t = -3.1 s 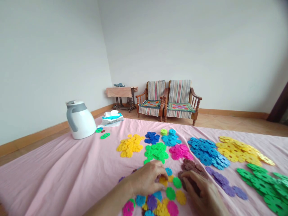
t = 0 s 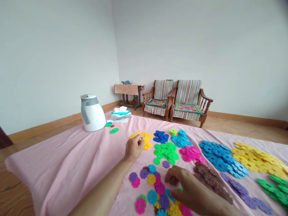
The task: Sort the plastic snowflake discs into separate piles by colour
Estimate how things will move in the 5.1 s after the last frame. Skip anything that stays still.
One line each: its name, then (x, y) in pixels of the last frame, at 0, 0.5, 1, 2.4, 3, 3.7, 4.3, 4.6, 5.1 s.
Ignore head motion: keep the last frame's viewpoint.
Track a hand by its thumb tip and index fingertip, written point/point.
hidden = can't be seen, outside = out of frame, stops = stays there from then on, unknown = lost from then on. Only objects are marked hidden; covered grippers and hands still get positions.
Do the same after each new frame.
light blue snowflake disc: (170, 194) (173, 187) (186, 139) hidden hidden hidden hidden hidden hidden
light blue snowflake disc: (157, 175) (157, 175) (157, 175) (183, 140) hidden hidden hidden hidden hidden
pink snowflake disc: (158, 181) (158, 181) (158, 181) (158, 181) (158, 185) (197, 151) hidden hidden hidden
pink snowflake disc: (160, 189) (160, 189) (160, 189) (160, 189) (160, 189) (160, 189) (160, 189) (162, 191) (166, 189)
right hand: (178, 190)/(168, 184) (179, 183)/(173, 183) (184, 138)/(184, 137) (182, 140)/(182, 140) (162, 191)/(156, 191) (197, 151)/(193, 150) (165, 198)/(156, 193) (170, 194)/(163, 191) (174, 186)/(171, 188)

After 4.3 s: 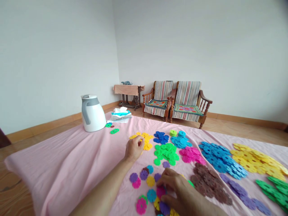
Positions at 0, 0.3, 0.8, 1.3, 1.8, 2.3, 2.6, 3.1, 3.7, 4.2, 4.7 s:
pink snowflake disc: (160, 192) (162, 192) (167, 189) (194, 156) hidden hidden hidden hidden hidden hidden hidden
pink snowflake disc: (186, 210) (186, 210) (186, 210) (186, 210) (187, 209) (187, 158) (185, 156) hidden hidden hidden hidden
pink snowflake disc: (141, 206) (141, 206) (141, 206) (141, 206) (141, 206) (141, 206) (141, 206) (141, 206) (142, 207) (166, 165) (182, 157)
right hand: (166, 198)/(157, 193) (170, 194)/(163, 192) (174, 187)/(171, 189) (193, 156)/(193, 158) (194, 215)/(183, 209) (191, 160)/(188, 160) (187, 157)/(185, 159) outside/(140, 204) (147, 214)/(143, 205) (170, 165)/(171, 168) (185, 157)/(183, 159)

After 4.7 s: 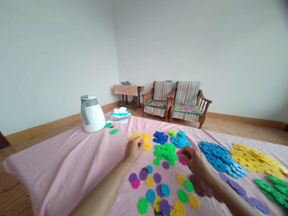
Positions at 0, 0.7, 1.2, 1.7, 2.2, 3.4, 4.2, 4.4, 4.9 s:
yellow snowflake disc: (141, 141) (147, 146) hidden hidden hidden hidden hidden hidden hidden
green snowflake disc: (189, 185) (189, 183) (176, 156) hidden hidden hidden hidden hidden hidden
green snowflake disc: (143, 206) (143, 206) (143, 206) (143, 206) (143, 206) (143, 206) (156, 185) (169, 159) hidden
left hand: (143, 142)/(144, 144) (149, 148)/(150, 151) (157, 165)/(157, 162) (153, 161)/(157, 160) (153, 157)/(156, 158) stops
right hand: (184, 156)/(182, 159) (191, 187)/(186, 181) (178, 155)/(177, 156) (175, 186)/(169, 183) (192, 200)/(180, 189) (167, 183)/(160, 188) (163, 184)/(158, 186) (171, 161)/(169, 161) (174, 188)/(166, 184)

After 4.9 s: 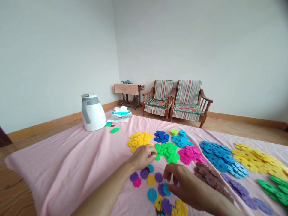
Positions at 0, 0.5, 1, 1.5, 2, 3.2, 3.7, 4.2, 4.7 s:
light blue snowflake disc: (166, 190) (168, 184) (165, 171) hidden hidden hidden hidden hidden hidden
light blue snowflake disc: hidden hidden hidden hidden (170, 206) (247, 187) (256, 195) stops
left hand: (153, 156)/(158, 157) (153, 156)/(157, 157) (159, 156)/(158, 160) (155, 155)/(154, 160) (155, 155)/(155, 160) (155, 153)/(155, 157) (155, 153)/(155, 157) (155, 153)/(155, 156) (151, 164)/(155, 164)
right hand: (175, 187)/(167, 183) (175, 188)/(172, 190) (170, 175)/(166, 174) outside (175, 215)/(162, 202) (238, 180)/(250, 186) (243, 176)/(248, 180) (211, 186)/(213, 197) (200, 194)/(199, 201)

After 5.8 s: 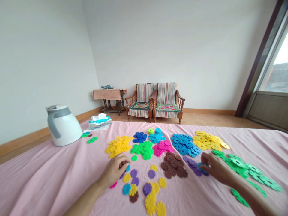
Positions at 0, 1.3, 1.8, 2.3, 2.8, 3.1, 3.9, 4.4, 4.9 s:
purple snowflake disc: (152, 174) (152, 174) (153, 175) (197, 163) hidden hidden hidden hidden hidden
purple snowflake disc: (148, 188) (148, 188) (148, 188) (148, 188) (148, 188) (148, 188) (192, 162) hidden hidden
left hand: (128, 163)/(131, 165) (127, 166)/(132, 166) (127, 166)/(131, 166) (126, 166)/(131, 166) (127, 165)/(131, 166) (126, 166)/(131, 166) (127, 165)/(131, 166) (127, 165)/(131, 166) (125, 165)/(125, 169)
right hand: (202, 166)/(205, 166) (155, 156)/(154, 159) (156, 176)/(154, 177) (195, 160)/(200, 167) (170, 164)/(171, 173) (154, 195)/(144, 186) (190, 162)/(191, 167) (170, 165)/(172, 172) (152, 193)/(149, 188)

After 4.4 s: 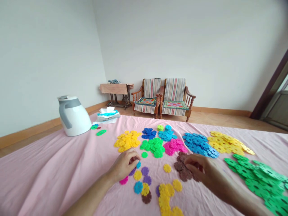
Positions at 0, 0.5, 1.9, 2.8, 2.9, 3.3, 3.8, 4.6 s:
purple snowflake disc: hidden (131, 171) (133, 159) (164, 175) (164, 176) (175, 167) hidden hidden
left hand: (137, 161)/(141, 162) (135, 161)/(135, 165) (134, 158)/(134, 162) (164, 176)/(164, 177) (166, 178)/(165, 178) (157, 171)/(156, 172) (142, 176)/(146, 168) (147, 184)/(153, 183)
right hand: (187, 166)/(189, 174) (166, 194)/(162, 188) (186, 168)/(188, 178) (169, 181)/(170, 181) (169, 179)/(172, 181) (180, 168)/(180, 171) unknown

